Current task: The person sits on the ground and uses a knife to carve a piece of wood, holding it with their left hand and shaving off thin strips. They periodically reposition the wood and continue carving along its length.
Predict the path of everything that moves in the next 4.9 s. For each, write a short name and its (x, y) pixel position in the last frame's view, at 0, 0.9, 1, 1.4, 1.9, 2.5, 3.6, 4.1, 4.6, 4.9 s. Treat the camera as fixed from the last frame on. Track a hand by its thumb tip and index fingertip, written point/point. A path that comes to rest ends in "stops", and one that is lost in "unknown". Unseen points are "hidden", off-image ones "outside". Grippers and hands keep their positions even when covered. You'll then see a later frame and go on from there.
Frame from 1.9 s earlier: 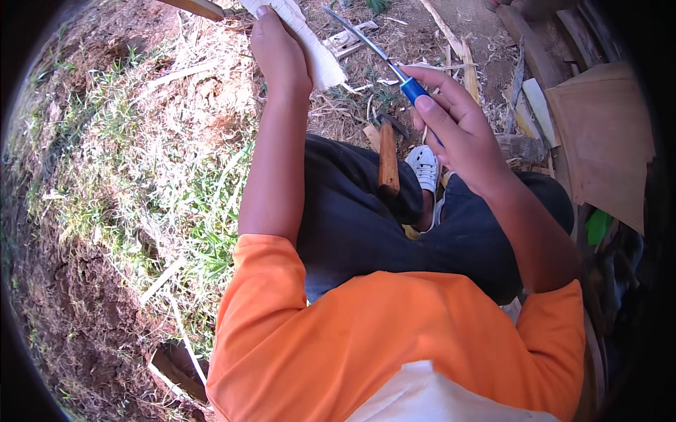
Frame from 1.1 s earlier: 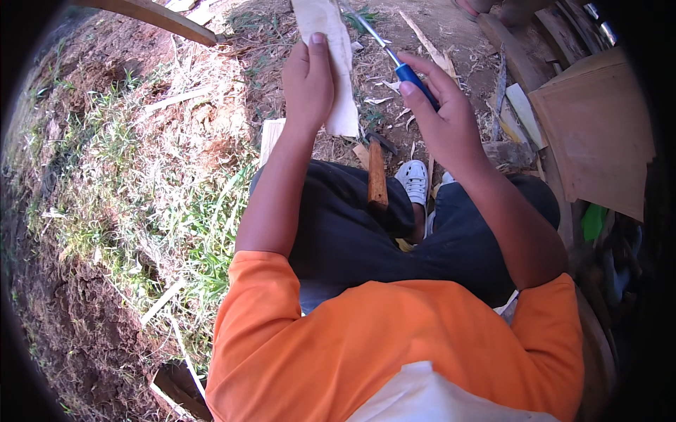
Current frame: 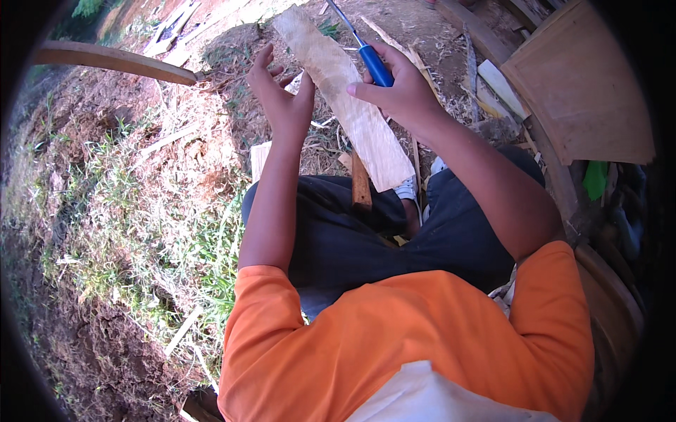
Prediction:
flat pale wood slat: (340, 93) (269, 82) (270, 84) (274, 83) (276, 85) (281, 84) (280, 91) (288, 84) (280, 81) (297, 80)
blue-handled chisel: (362, 45) (335, 105) (335, 108) (339, 108) (333, 114) (333, 112) (328, 106) (324, 98) (321, 96) (402, 72)
left hand: (303, 69)/(273, 46) (254, 72)/(240, 64) (252, 74)/(237, 66) (259, 73)/(246, 66) (259, 80)/(277, 76) (260, 78)/(277, 72) (262, 77)/(280, 79) (271, 74)/(286, 81) (271, 73)/(284, 79) (284, 74)/(303, 75)
right hand: (348, 92)/(366, 51) (349, 119)/(330, 92) (349, 123)/(329, 96) (350, 130)/(334, 102) (349, 135)/(334, 119) (345, 123)/(329, 105) (337, 115)/(325, 101) (331, 109)/(321, 92) (327, 105)/(320, 90) (378, 24)/(378, 15)

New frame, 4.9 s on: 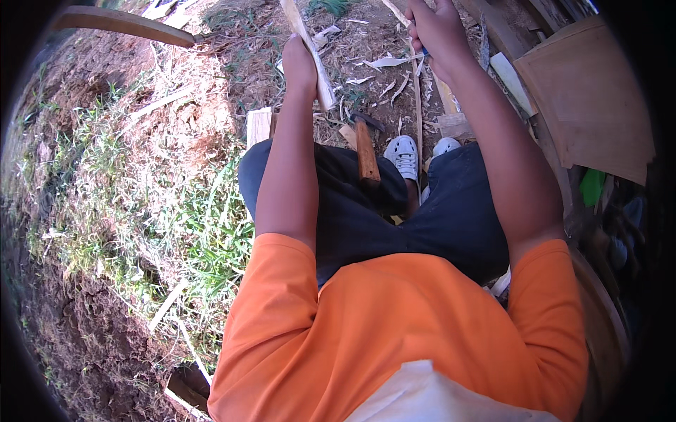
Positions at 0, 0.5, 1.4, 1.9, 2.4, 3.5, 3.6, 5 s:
flat pale wood slat: (307, 44) (294, 47) (297, 45) (307, 43) (305, 83) (306, 123) (307, 124) (314, 126)
blue-handled chisel: (425, 49) (348, 64) (341, 53) (418, 12) hidden (355, 56) (353, 55) (330, 86)
left hand: (294, 37)/(313, 40) (281, 43)/(303, 43) (294, 38)/(308, 47) (282, 33)/(332, 32) (306, 84)/(305, 89) (299, 118)/(306, 110) (299, 118)/(307, 108) (304, 120)/(310, 102)
right hand: outside (355, 69)/(341, 52) (345, 57)/(342, 43) (413, 15)/(415, 6) (399, 41)/(393, 22) (353, 62)/(356, 55) (350, 60)/(354, 53) (320, 63)/(331, 52)

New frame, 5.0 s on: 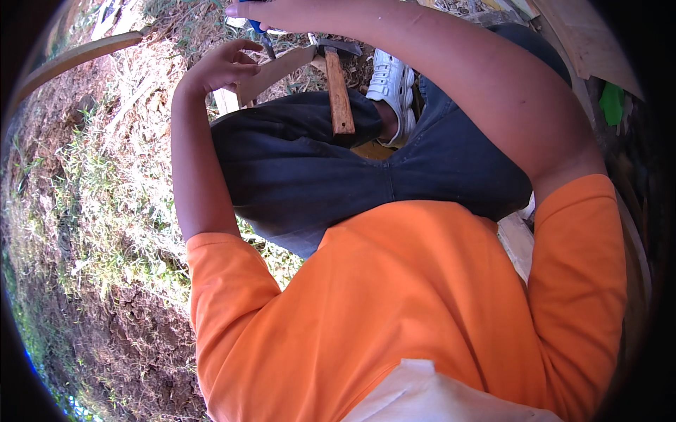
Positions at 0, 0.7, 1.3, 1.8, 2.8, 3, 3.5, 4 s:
blue-handled chisel: (258, 28) (249, 25) (246, 39) (246, 38) (229, 53) (228, 62) (234, 57) (229, 55)
wooden-handled hammer: (338, 85) (338, 85) (337, 89) (354, 68) outside (284, 6) outside outside
left hand: (257, 70)/(261, 48) (274, 48)/(265, 30) (264, 37)/(260, 36) (253, 26)/(258, 37) (239, 39)/(246, 44) (241, 46)/(248, 48) (242, 47)/(249, 50) (238, 43)/(248, 49)
right hand: (232, 11)/outside (231, 22)/(239, 2) (314, 63)/(331, 52) (323, 48)/(340, 49) (266, 15)/outside (271, 25)/(255, 10) (259, 30)/(243, 15) (276, 30)/(263, 17)

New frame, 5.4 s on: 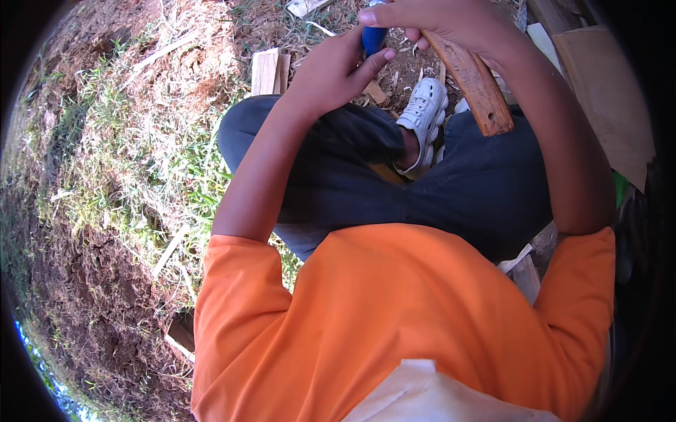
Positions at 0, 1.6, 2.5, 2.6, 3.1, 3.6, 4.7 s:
flat pale wood slat: hidden (451, 22) (507, 77) (509, 80) (494, 84) (485, 82) (452, 59)
blue-handled chisel: (372, 44) hidden (553, 153) (564, 147) (568, 148) (576, 179) (583, 195)
wooden-handled hammer: (452, 55) (583, 144) (558, 203) (565, 201) (577, 196) (565, 232) (566, 265)
left hand: (395, 60)/(375, 49) outside (541, 92)/(528, 76) (544, 95)/(527, 77) (527, 87)/(511, 76) (515, 75)/(500, 65) (459, 32)/(451, 23)

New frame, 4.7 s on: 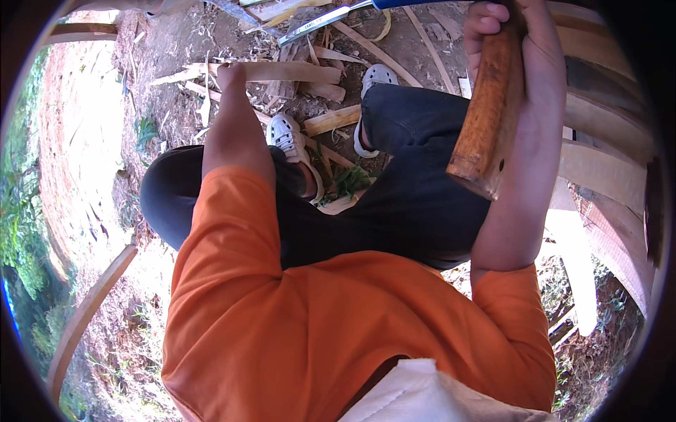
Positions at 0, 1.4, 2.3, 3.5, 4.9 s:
flat pale wood slat: (269, 72) (288, 72) stops
blue-handled chisel: (365, 5) (247, 44) (242, 45) (252, 43) (251, 47)
wooden-handled hammer: (499, 74) (347, 32) (368, 48) (362, 42) (284, 20)
left hand: (237, 63)/(229, 65) (258, 30)/(255, 43) (252, 34)/(252, 42) (261, 37)/(263, 41) (262, 36)/(262, 31)
right hand: outside (293, 2)/outside (331, 24)/(340, 13) (317, 22)/(313, 3) (280, 31)/(259, 2)

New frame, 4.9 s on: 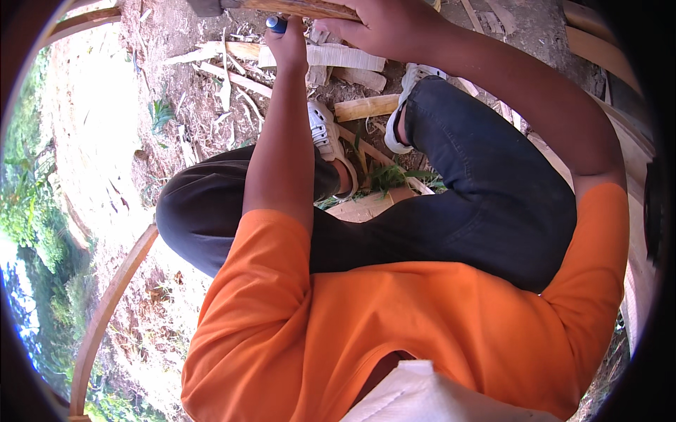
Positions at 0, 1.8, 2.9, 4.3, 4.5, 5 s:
blue-handled chisel: (280, 26) (265, 27) (281, 27) (284, 29) (287, 32) hidden
wooden-handled hammer: (327, 11) (386, 54) (398, 48) (399, 47) (379, 26) (339, 39)
left hand: (293, 14)/(292, 8) (268, 8)/(269, 15) (288, 10)/(288, 23) (291, 10)/(296, 24) (292, 15)/(299, 27) (300, 22)/(300, 20)
right hand: (322, 26)/outside (386, 67)/(371, 45) (390, 54)/(377, 33) (393, 54)/(378, 34) (376, 38)/(358, 18) (351, 51)/(307, 29)

